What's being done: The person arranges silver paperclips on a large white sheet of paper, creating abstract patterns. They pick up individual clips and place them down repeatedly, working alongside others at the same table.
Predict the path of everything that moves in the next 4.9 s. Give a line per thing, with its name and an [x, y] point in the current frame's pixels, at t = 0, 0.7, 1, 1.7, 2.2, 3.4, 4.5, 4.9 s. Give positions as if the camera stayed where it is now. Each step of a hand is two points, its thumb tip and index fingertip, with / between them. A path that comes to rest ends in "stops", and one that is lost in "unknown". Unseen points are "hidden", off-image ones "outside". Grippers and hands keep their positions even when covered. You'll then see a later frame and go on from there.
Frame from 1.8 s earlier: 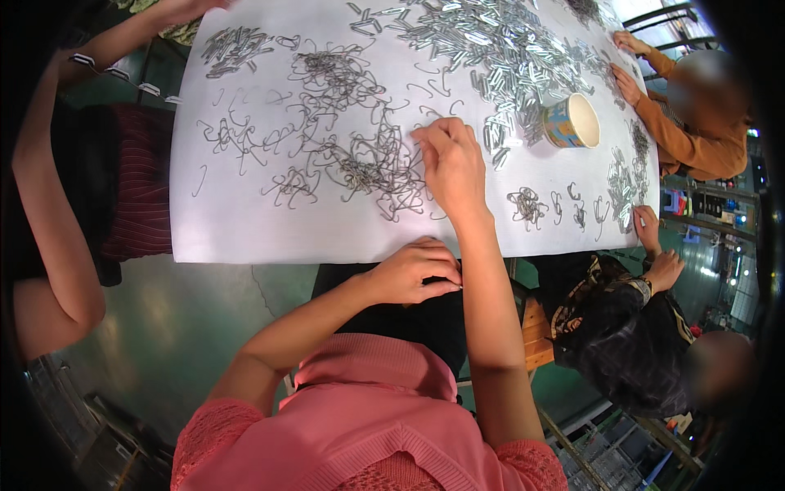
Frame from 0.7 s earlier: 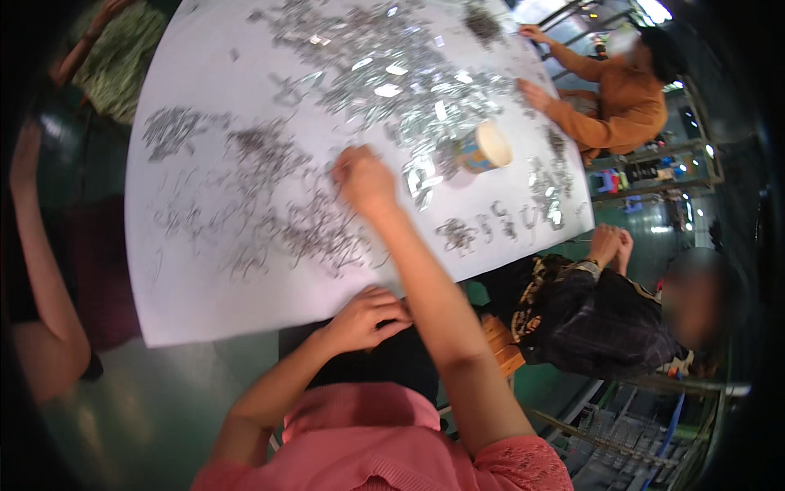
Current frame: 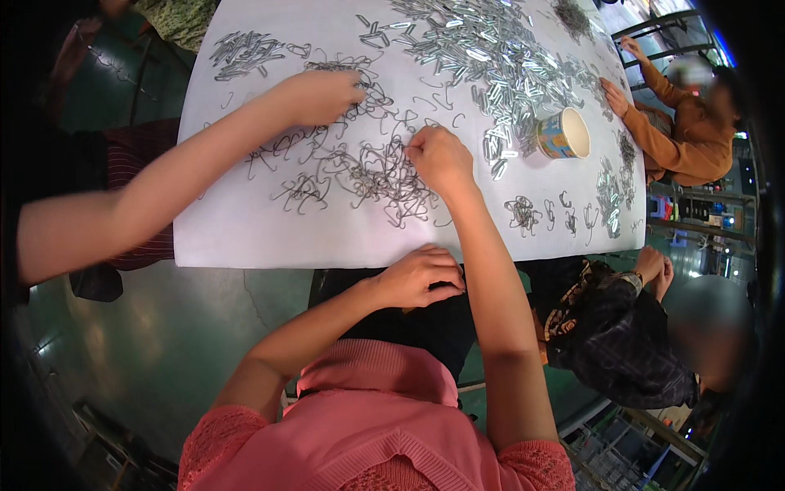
chain of metal clips and hooks: hidden hidden [463, 283] [471, 280] [478, 277] [486, 289] [476, 297] [478, 295]
curved wire hook: hidden hidden [420, 143] [499, 238] [500, 272] [504, 289] [490, 291] [486, 294]
left hand: [457, 295]/[456, 288] [456, 287]/[456, 282] [456, 287]/[457, 281] [463, 284]/[468, 278] [471, 283]/[473, 275] [520, 110]/[511, 102] [204, 23]/[204, 24] outside
right hand: [410, 150]/[418, 149] [408, 145]/[413, 145] [421, 143]/[425, 141] [496, 244]/[507, 237] [496, 283]/[512, 276] [499, 297]/[514, 301] [482, 304]/[500, 305] [481, 303]/[498, 305]

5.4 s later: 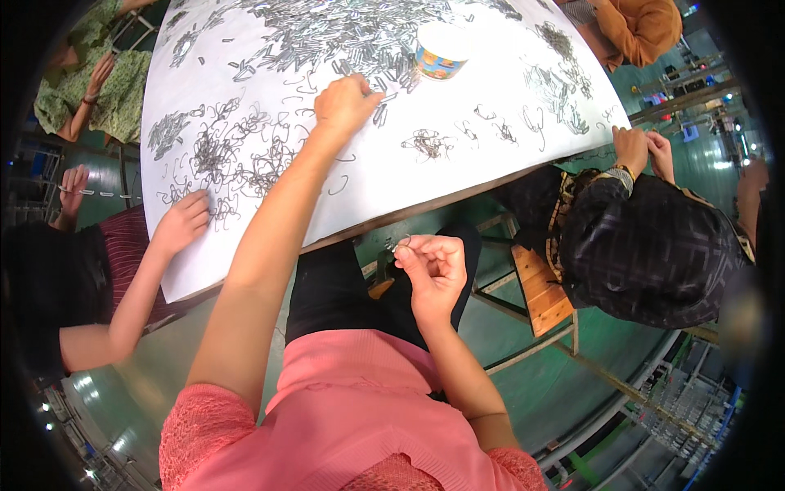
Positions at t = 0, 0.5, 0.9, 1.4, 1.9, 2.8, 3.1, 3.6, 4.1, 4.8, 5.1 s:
silver oval clip: [378, 93] [396, 145] [387, 219] [387, 232] hidden hidden hidden hidden hidden hidden hidden
curved wire hook: hidden hidden hidden hidden hidden [324, 152] [374, 177] [407, 223] [419, 234] [402, 239] [394, 240]
silver oval clip: hidden hidden hidden hidden hidden hidden hidden hidden hidden [381, 167] [392, 219]
left hand: [381, 99]/[364, 94] [392, 153]/[388, 144] [383, 230]/[382, 226] [381, 244]/[381, 236] [377, 249]/[376, 242] [384, 250]/[381, 245] [381, 244]/[381, 237] [393, 246]/[392, 236] [377, 136]/[376, 128] [374, 174]/[374, 168] [385, 230]/[385, 225]
right hand: [402, 252]/[424, 248] [400, 253]/[424, 250] [390, 254]/[410, 251] [391, 252]/[400, 252] [323, 169]/[323, 164] [328, 152]/[327, 146] [375, 178]/[386, 165] [412, 228]/[425, 226] [420, 246]/[438, 248] [402, 247]/[416, 249] [393, 250]/[407, 252]

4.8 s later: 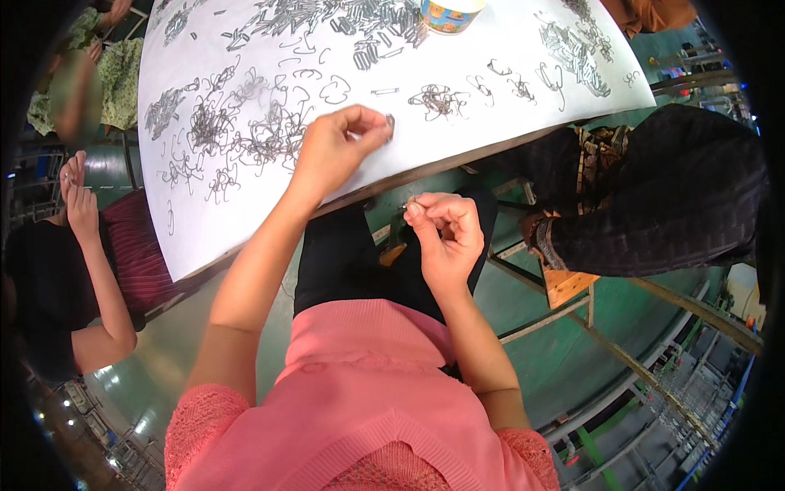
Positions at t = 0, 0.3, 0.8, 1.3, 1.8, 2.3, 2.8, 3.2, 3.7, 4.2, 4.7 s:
chain of metal clips and hooks: [404, 206] [399, 210] [392, 202] [391, 207] [393, 205] [391, 194] [403, 197] [407, 202] [400, 215] [408, 207] [426, 208]
silver oval clip: [390, 124] [402, 179] [392, 198] hidden hidden hidden hidden hidden hidden hidden hidden
curved wire hook: hidden hidden hidden hidden [334, 124] [362, 128] [412, 187] [421, 184] [425, 202] [427, 202] hidden
silver oval clip: [385, 91] [385, 91] [385, 91] [385, 91] [385, 91] [385, 91] [385, 91] [385, 91] [392, 89] [419, 149] [424, 194]
left hand: [383, 131]/[382, 125] [394, 190]/[394, 185] [385, 209]/[385, 202] [387, 214]/[384, 207] [388, 213]/[385, 205] [386, 205]/[384, 196] [394, 205]/[391, 196] [401, 211]/[398, 201] [393, 89]/[386, 80] [414, 155]/[411, 148] [415, 207]/[415, 196]
right hand: [413, 210]/[429, 211] [404, 212]/[420, 214] [421, 182]/[428, 172] [334, 123]/[332, 121] [337, 121]/[339, 120] [362, 128]/[373, 115] [417, 196]/[437, 183] [417, 201]/[439, 199] [423, 221]/[448, 222] [426, 221]/[449, 221] [419, 222]/[439, 223]

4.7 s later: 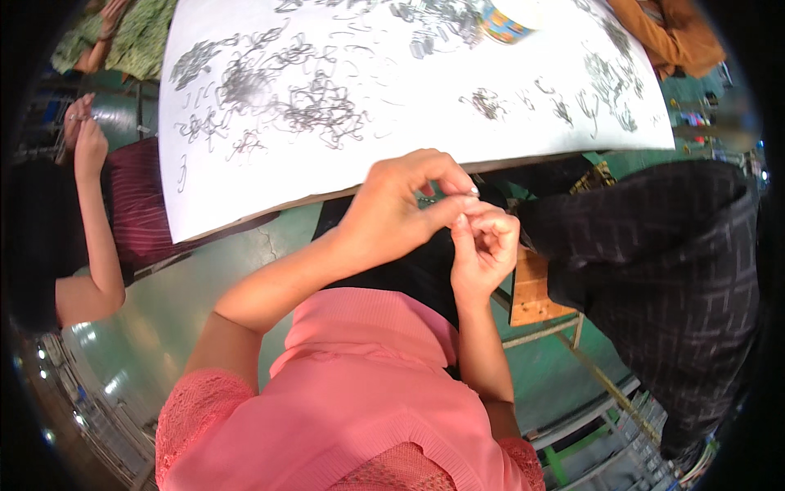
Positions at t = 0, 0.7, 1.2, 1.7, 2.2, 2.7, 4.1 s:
chain of metal clips and hooks: [467, 206] [433, 187] [437, 192] [432, 186] [435, 186] [434, 187] [445, 193]
curved wire hook: hidden hidden hidden hidden hidden [362, 75] [446, 173]
left hand: [460, 203]/[462, 193] [430, 195]/[426, 188] [432, 197]/[428, 191] [428, 193]/[424, 186] [429, 193]/[425, 187] [429, 194]/[424, 187] [437, 200]/[441, 188]
right hand: [455, 218]/[475, 223] [379, 70]/[376, 63] [358, 72]/[354, 69] [359, 72]/[360, 68] [375, 70]/[375, 69] [363, 76]/[369, 72] [447, 179]/[450, 172]

